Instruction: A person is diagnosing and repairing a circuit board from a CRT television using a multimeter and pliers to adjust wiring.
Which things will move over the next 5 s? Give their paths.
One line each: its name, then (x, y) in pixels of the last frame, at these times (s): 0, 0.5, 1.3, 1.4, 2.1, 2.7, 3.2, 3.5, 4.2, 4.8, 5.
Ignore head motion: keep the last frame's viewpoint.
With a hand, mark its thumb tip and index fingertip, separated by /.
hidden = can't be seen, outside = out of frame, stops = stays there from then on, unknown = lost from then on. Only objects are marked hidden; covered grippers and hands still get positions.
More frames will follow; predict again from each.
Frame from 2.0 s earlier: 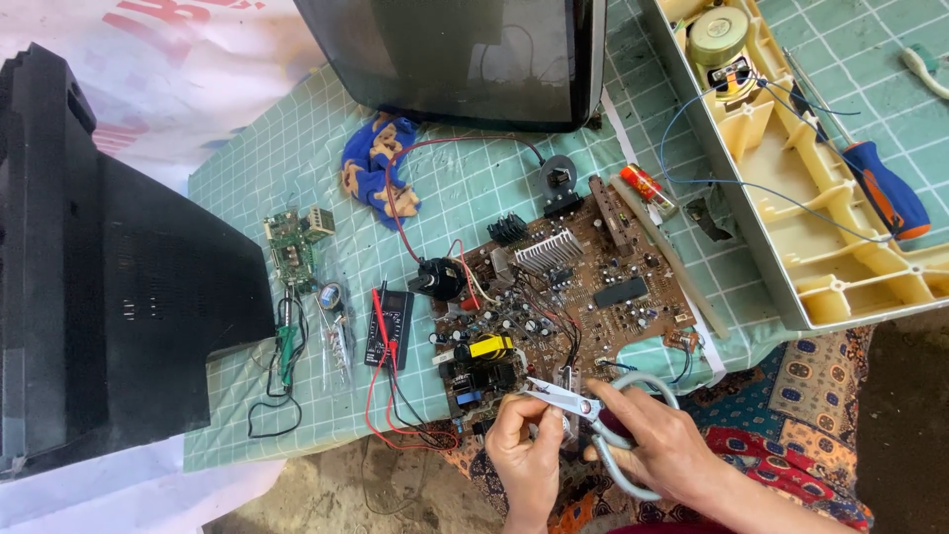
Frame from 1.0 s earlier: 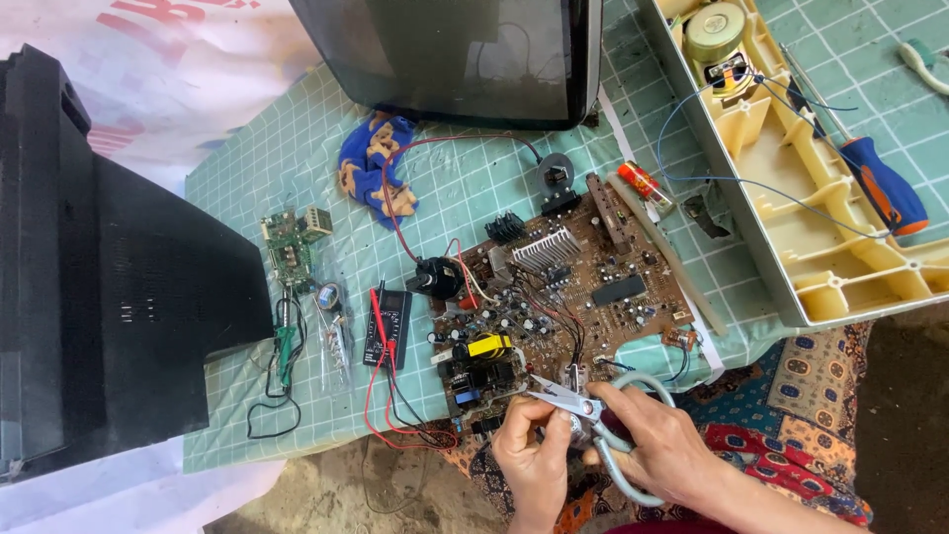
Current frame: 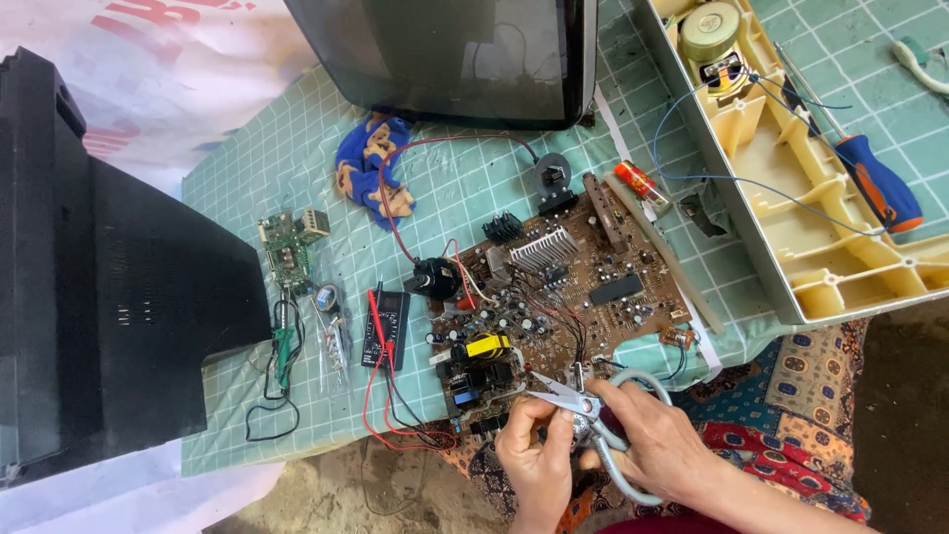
small round metal component with thin wires: (578, 427) (576, 426) (572, 423) (573, 423) (579, 424) (563, 414) (552, 412) (561, 416) (569, 427) stops
left hand: (568, 412)/(563, 416) (567, 413)/(562, 415) (560, 410)/(557, 413) (561, 412)/(560, 414) (571, 411)/(569, 411) (557, 401)/(561, 390) (550, 400)/(558, 391) (553, 398)/(562, 391) (549, 399)/(558, 396) stops
right hand: (577, 464)/(592, 379) (581, 448)/(596, 382) (574, 465)/(593, 374) (574, 470)/(592, 372) (579, 460)/(592, 385) (589, 455)/(586, 385) (619, 445)/(587, 426) (586, 461)/(586, 376) (570, 468)/(588, 363) (572, 464)/(588, 369) (573, 458)/(587, 373)

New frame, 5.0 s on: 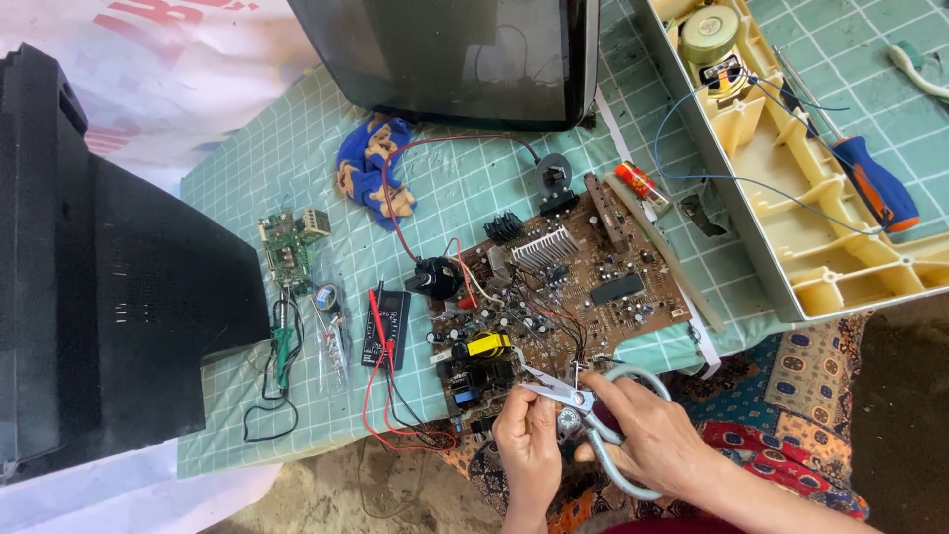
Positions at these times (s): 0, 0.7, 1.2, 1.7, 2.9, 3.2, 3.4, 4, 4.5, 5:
grey-handled metal scissors: (593, 409) (622, 361) (684, 259) (671, 237) (659, 222) stops
small round metal component with thin wires: (568, 423) (571, 423) (562, 419) (561, 417) (566, 419) (567, 423) (566, 424) (566, 424) (574, 427) (584, 434)
right hand: (574, 457)/(587, 373) (614, 378)/(618, 326) (684, 300)/(711, 240) (675, 271)/(688, 217) (563, 415)/(561, 410) (566, 414)/(561, 408) (564, 413)/(558, 404) (565, 407)/(563, 401) (565, 408)/(561, 404) (569, 409)/(559, 410)

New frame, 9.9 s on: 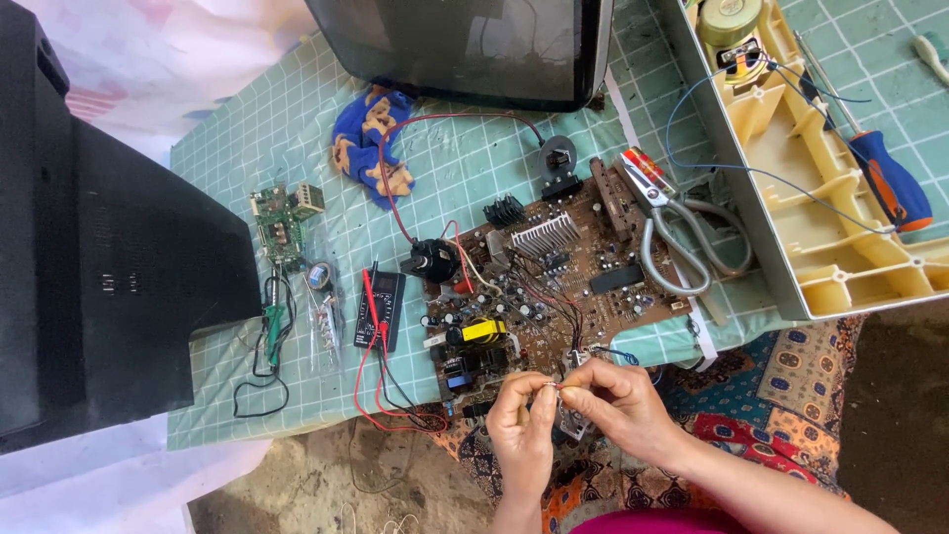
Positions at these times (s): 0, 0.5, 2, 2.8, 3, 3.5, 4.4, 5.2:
small round metal component with thin wires: (571, 423) (571, 423) (570, 423) (575, 423) (573, 423) (579, 420) (568, 419) (555, 410)
left hand: (551, 392)/(553, 386) (553, 395)/(557, 391) (548, 396)/(557, 392) (560, 401)/(564, 405) (547, 405)/(554, 414) (581, 438)/(577, 434) (560, 397)/(561, 384) (573, 392)/(568, 386)

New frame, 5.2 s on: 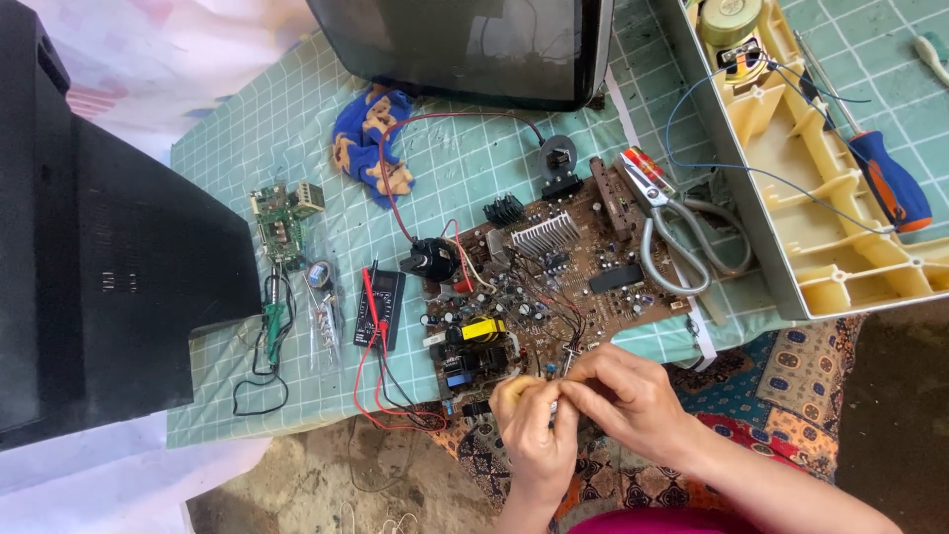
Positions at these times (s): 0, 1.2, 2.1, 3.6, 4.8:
left hand: (573, 392)/(567, 385) (550, 384)/(547, 369) (564, 384)/(562, 377) stops

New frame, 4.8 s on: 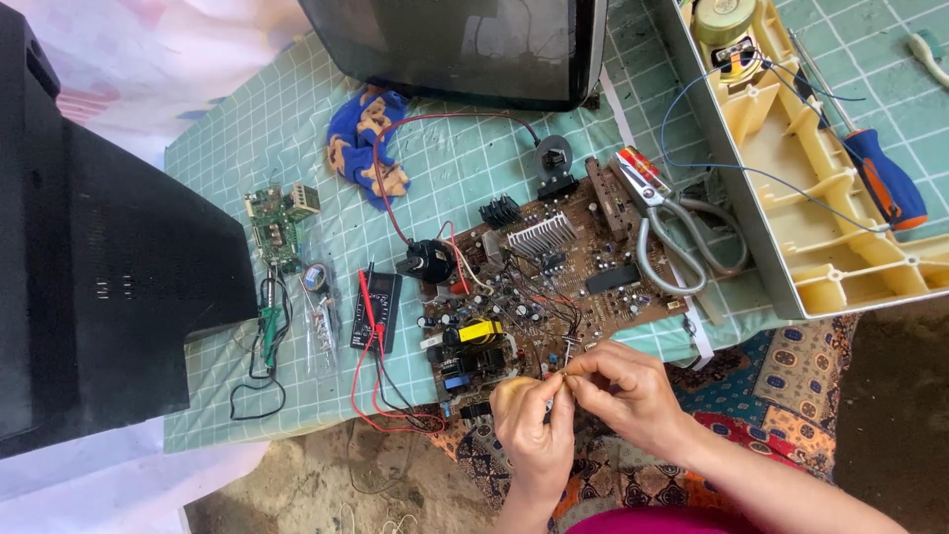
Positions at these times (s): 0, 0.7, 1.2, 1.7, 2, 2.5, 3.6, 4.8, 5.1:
right hand: (573, 383)/(568, 379) (571, 382)/(562, 375) (566, 383)/(558, 375) (565, 384)/(557, 376) (566, 381)/(560, 376) (570, 380)/(565, 379) (561, 383)/(549, 375) (566, 379)/(561, 379) (565, 383)/(553, 350)

